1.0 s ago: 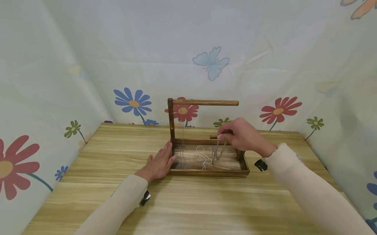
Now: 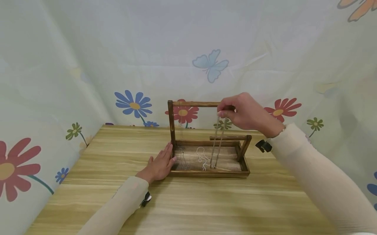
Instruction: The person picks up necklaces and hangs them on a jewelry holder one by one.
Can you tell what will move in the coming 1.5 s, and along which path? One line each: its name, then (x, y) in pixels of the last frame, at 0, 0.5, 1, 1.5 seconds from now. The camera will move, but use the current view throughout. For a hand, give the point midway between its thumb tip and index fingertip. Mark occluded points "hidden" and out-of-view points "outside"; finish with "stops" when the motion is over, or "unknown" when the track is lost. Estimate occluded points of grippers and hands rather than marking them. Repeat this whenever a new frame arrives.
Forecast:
thick silver chain necklace with pendant: (216, 144) (214, 136) (207, 132) (203, 124)
right hand: (214, 116) (211, 107) (203, 98) (198, 91)

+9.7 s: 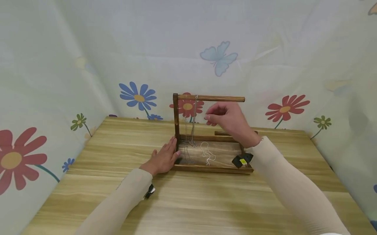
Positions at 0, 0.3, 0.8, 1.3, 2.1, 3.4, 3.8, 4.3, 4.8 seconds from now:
thin white-silver chain necklace: (207, 153) (207, 153) (207, 153) (207, 153) (206, 154) (206, 155) (207, 155) (206, 145) (206, 133)
right hand: (201, 116) (204, 133) (207, 155) (203, 160) (206, 161) (201, 151) (201, 150) (200, 129) (203, 110)

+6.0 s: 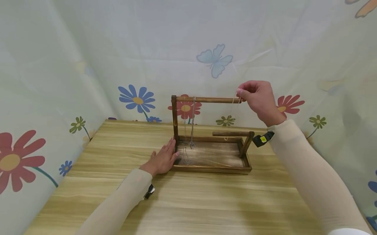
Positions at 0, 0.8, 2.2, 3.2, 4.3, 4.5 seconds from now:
thin white-silver chain necklace: (232, 116) (245, 115) (222, 122) (207, 121) stops
right hand: (231, 92) (246, 91) (219, 96) (205, 98) (203, 110) (201, 116)

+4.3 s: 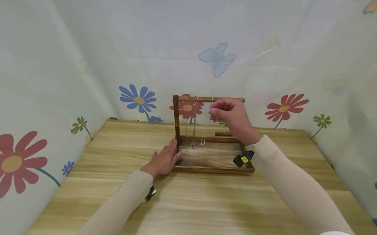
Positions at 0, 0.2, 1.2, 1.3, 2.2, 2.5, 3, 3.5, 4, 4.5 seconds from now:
fine dark chain necklace with small pendant: (187, 155) (187, 155) (187, 155) (187, 155) (188, 155) (189, 156) (190, 152) (194, 144) (199, 146) (201, 139)
right hand: (206, 110) (203, 116) (189, 163) (192, 164) (190, 162) (193, 160) (190, 145) (192, 127) (195, 122) (198, 114)

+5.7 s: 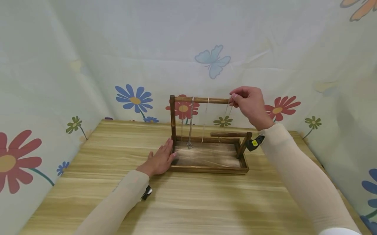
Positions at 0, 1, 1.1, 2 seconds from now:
fine dark chain necklace with small pendant: (225, 122) (233, 117) (231, 117) (222, 120)
right hand: (225, 96) (233, 92) (232, 92) (219, 99)

